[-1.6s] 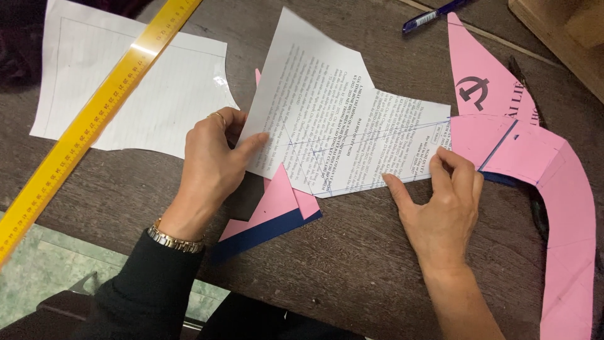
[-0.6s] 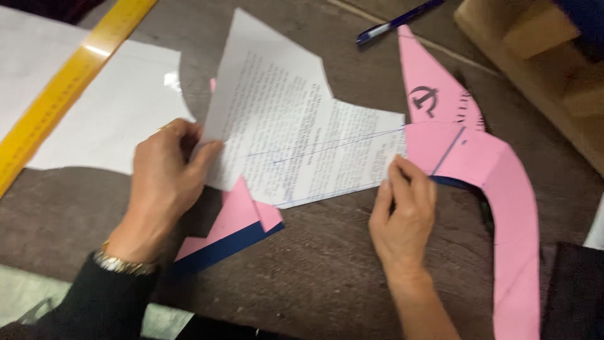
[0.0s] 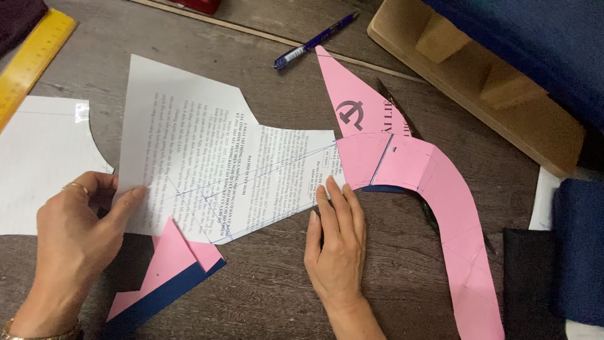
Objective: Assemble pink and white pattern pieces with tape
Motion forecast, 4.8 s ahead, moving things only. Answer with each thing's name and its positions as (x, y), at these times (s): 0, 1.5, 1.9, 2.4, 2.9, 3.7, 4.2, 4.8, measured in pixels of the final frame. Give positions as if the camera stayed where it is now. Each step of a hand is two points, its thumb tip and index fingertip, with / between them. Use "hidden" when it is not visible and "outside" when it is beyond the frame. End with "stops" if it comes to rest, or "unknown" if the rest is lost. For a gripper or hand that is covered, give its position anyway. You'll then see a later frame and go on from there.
white printed paper pattern piece: (219, 162) (227, 167) (221, 175) (227, 178) (228, 181) stops
left hand: (136, 192)/(123, 200) (144, 193)/(135, 202) (143, 196)/(133, 201) (149, 201)/(139, 209) (147, 201)/(134, 211) (156, 203)/(140, 215) stops
right hand: (314, 214)/(319, 187) (317, 223)/(318, 199) (315, 226)/(315, 203) (316, 231)/(317, 206) (314, 234)/(316, 209) (316, 234)/(317, 211) stops

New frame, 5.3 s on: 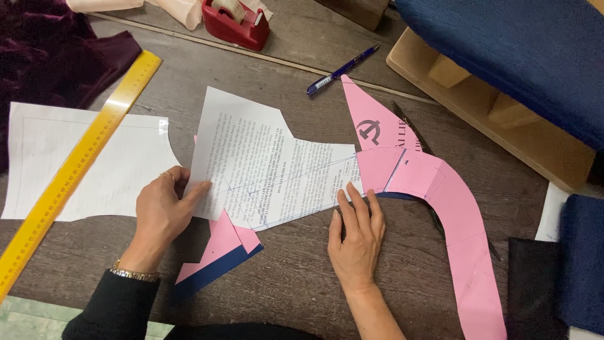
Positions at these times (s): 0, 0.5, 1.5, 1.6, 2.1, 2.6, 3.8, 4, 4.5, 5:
white printed paper pattern piece: (262, 166) (263, 169) (227, 130) (228, 130) (249, 156) (255, 165) (255, 172) stops
left hand: (205, 184)/(188, 194) (204, 186)/(190, 194) (177, 171)/(172, 166) (177, 170)/(174, 165) (186, 179)/(184, 176) (193, 183)/(191, 184) (193, 191)/(190, 190) (192, 191)/(189, 191) stops
right hand: (337, 213)/(338, 192) (338, 214)/(339, 194) (337, 217)/(358, 191) (337, 217)/(358, 190) (362, 220)/(375, 199) (378, 216)/(372, 197) (361, 220)/(351, 202) stops

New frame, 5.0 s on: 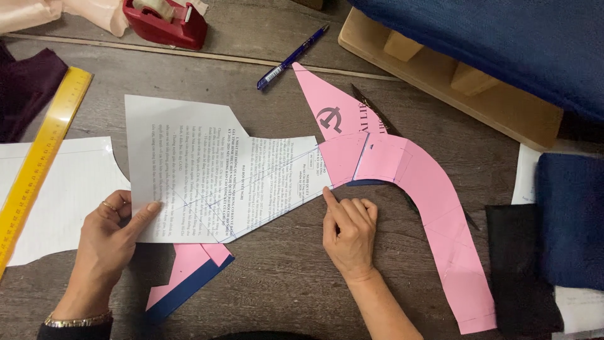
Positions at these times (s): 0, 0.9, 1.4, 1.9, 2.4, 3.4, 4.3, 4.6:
left hand: (156, 204)/(153, 204) (157, 206)/(156, 201) (156, 208)/(154, 207) (157, 208)/(154, 207) (280, 143)/(278, 137) (303, 148)/(298, 148) (306, 148)/(300, 147) (304, 146)/(303, 137)

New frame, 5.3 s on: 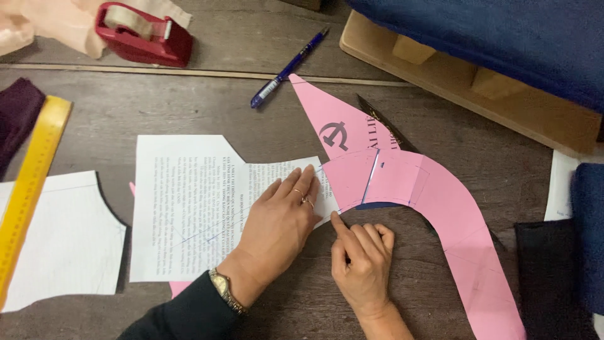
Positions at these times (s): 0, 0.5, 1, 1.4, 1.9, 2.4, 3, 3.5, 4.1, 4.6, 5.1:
white printed paper pattern piece: (221, 205) (224, 196) (222, 197) (220, 193) (219, 188) (217, 188) (216, 189) (219, 190) (217, 191) (213, 193) (213, 196)
left hand: (318, 216)/(315, 178) (308, 210)/(311, 170) (217, 275)/(239, 246) (214, 270)/(235, 248) (205, 256)/(218, 253) (205, 258)/(214, 255) (207, 277)/(216, 260) (205, 278)/(217, 265) (206, 279)/(215, 268) (222, 277)/(225, 260) (211, 265)/(221, 255)
right hand: (349, 232)/(332, 215) (323, 186)/(311, 170) (301, 202)/(311, 173) (296, 198)/(307, 169) (293, 195)/(305, 167) (292, 195)/(304, 166) (292, 194)/(304, 166) (293, 194)/(306, 167) (293, 196)/(306, 168) (291, 196)/(304, 168) (313, 180)/(301, 168)

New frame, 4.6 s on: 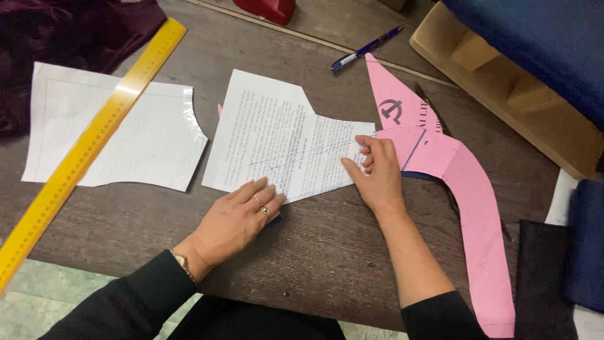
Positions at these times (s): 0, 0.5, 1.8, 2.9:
white printed paper pattern piece: (283, 141) (283, 143) (271, 150) (270, 150)
left hand: (278, 212)/(281, 200) (271, 199)/(279, 194) (289, 173)/(338, 188) (285, 174)/(339, 190)
right hand: (344, 161)/(360, 141) (368, 151)/(358, 140) (360, 159)/(346, 149) (393, 190)/(379, 180)

